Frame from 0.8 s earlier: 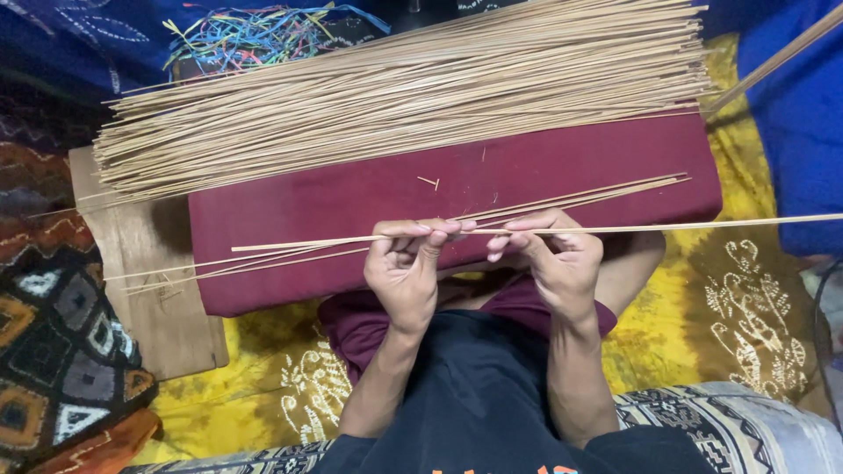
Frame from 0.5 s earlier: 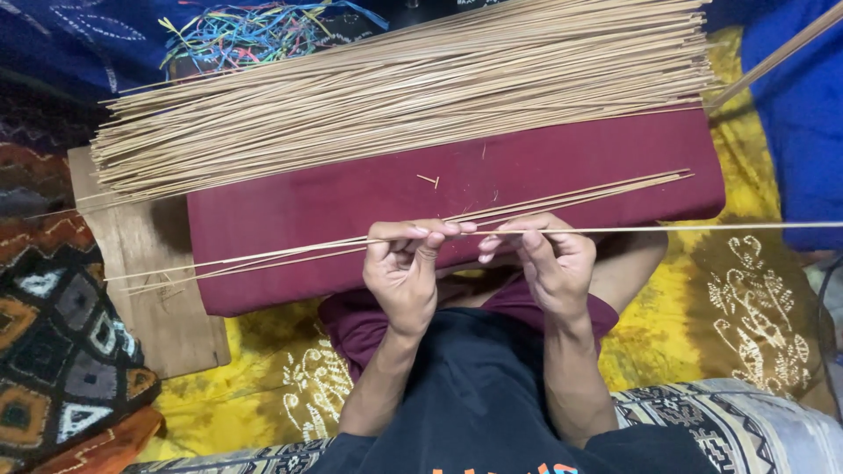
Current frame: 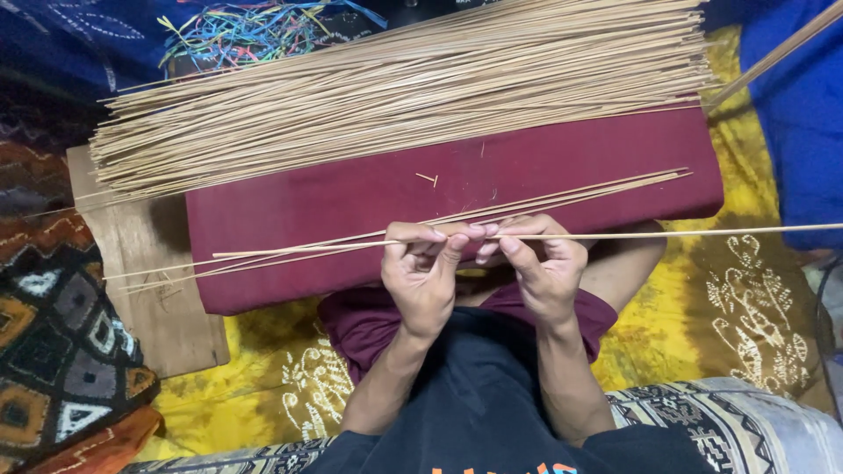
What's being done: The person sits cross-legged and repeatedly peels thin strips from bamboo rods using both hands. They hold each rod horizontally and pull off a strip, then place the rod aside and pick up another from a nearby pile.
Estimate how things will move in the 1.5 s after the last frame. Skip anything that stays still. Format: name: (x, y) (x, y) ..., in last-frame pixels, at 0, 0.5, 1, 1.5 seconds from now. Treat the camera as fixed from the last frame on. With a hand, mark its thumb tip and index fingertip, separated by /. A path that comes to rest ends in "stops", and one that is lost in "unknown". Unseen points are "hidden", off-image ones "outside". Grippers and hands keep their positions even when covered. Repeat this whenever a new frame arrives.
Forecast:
long thin bamboo rod: (529, 237) (528, 234) (523, 229) (509, 233)
left hand: (467, 232)/(442, 237) (468, 231)/(446, 238) (452, 226)/(427, 230) (453, 225)/(435, 237)
right hand: (504, 242)/(501, 239) (552, 236)/(503, 237) (527, 225)/(518, 229) (512, 231)/(496, 237)

